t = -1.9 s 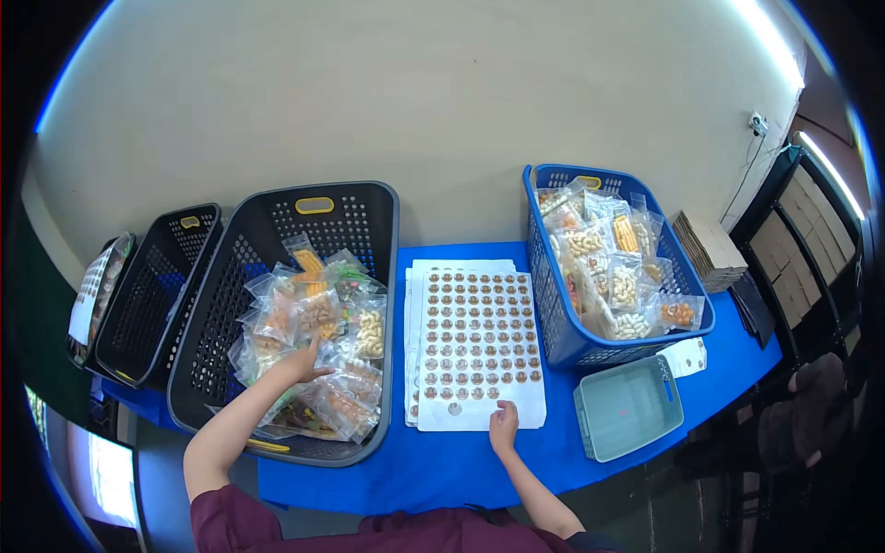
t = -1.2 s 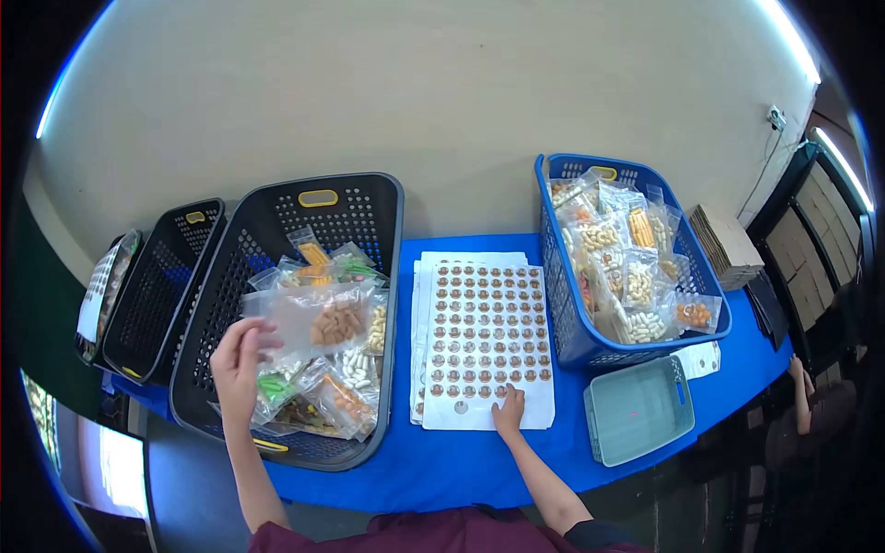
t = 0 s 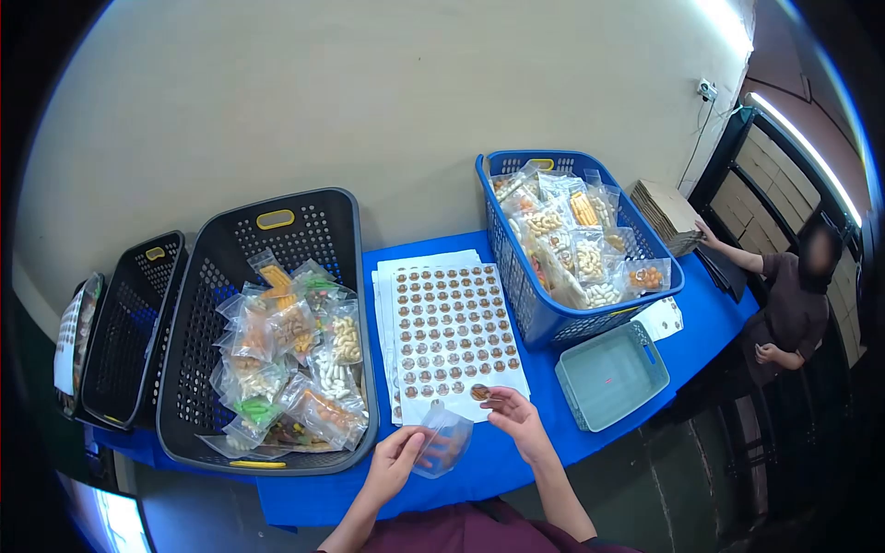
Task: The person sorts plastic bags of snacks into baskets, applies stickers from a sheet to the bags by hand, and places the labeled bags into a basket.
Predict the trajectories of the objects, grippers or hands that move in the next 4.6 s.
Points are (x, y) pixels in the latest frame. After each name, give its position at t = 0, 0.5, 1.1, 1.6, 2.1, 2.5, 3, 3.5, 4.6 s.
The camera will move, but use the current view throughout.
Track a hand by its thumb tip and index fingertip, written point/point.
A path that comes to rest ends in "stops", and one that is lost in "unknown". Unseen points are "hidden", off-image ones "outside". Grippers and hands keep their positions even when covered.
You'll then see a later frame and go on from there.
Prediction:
clear zip bag of brown snacks: (441, 441) (474, 411) (549, 388) (583, 391) (584, 398) (592, 392) (578, 384) (587, 386) (637, 391)
round brown sticker: (480, 393) (508, 378) (588, 376) (603, 391) (591, 405) (600, 396) (587, 387) (594, 388) (642, 397)
left hand: (419, 436)/(434, 433) (475, 427)/(480, 418) (553, 404)/(551, 397) (580, 401)/(577, 394) (573, 410)/(572, 404) (597, 406)/(586, 392) (581, 395)/(574, 384) (585, 399)/(576, 388) (634, 404)/(626, 391)
right hand: (488, 417)/(489, 395) (499, 410)/(513, 381) (593, 378)/(591, 375) (606, 393)/(604, 378) (600, 402)/(604, 382) (604, 396)/(608, 379) (591, 385)/(592, 372) (601, 390)/(595, 379) (646, 382)/(638, 385)

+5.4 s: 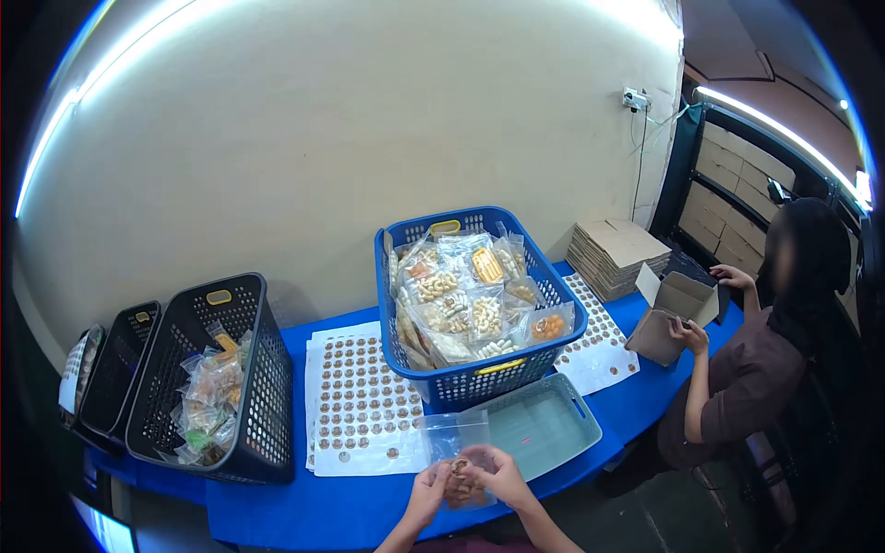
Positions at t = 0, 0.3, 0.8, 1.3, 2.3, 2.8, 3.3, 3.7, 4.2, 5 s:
clear zip bag of brown snacks: (459, 460) (447, 462) (428, 471) (405, 476) (434, 463) (446, 451) (418, 453) (392, 445) (348, 451) (289, 463)
round brown sticker: (460, 467) (451, 469) (429, 475) (407, 480) (433, 468) (446, 455) (420, 457) (390, 451) hidden hidden
left hand: (451, 470)/(459, 462) (443, 471)/(451, 463) (422, 473)/(431, 471) (398, 484)/(406, 479) (430, 474)/(434, 466) (438, 455)/(444, 450) (411, 456)/(419, 450) (377, 444)/(378, 433) (329, 443)/(333, 444) (293, 436)/(297, 438)
right hand: (466, 463)/(463, 458) (456, 462)/(453, 460) (427, 483)/(427, 469) (410, 483)/(407, 471) (437, 465)/(435, 467) (448, 451)/(448, 452) (419, 460)/(423, 454) (395, 456)/(395, 449) (349, 452)/(360, 432) (302, 476)/(319, 483)

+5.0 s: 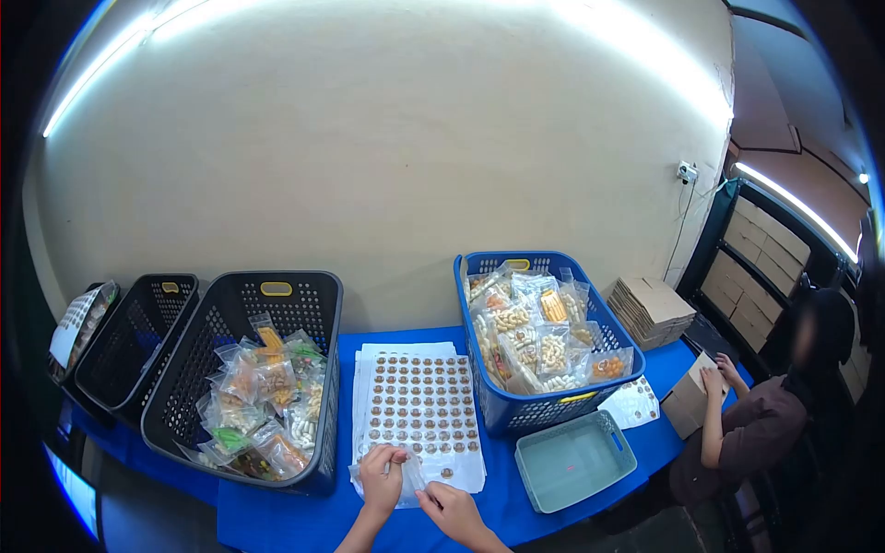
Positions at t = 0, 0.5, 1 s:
clear zip bag of brown snacks: (397, 481) (452, 490) (415, 500)
left hand: (402, 453)/(404, 455) (450, 525)/(442, 497) (403, 493)/(406, 487)
right hand: (419, 494)/(434, 501) (452, 496)/(447, 505) (428, 492)/(440, 490)

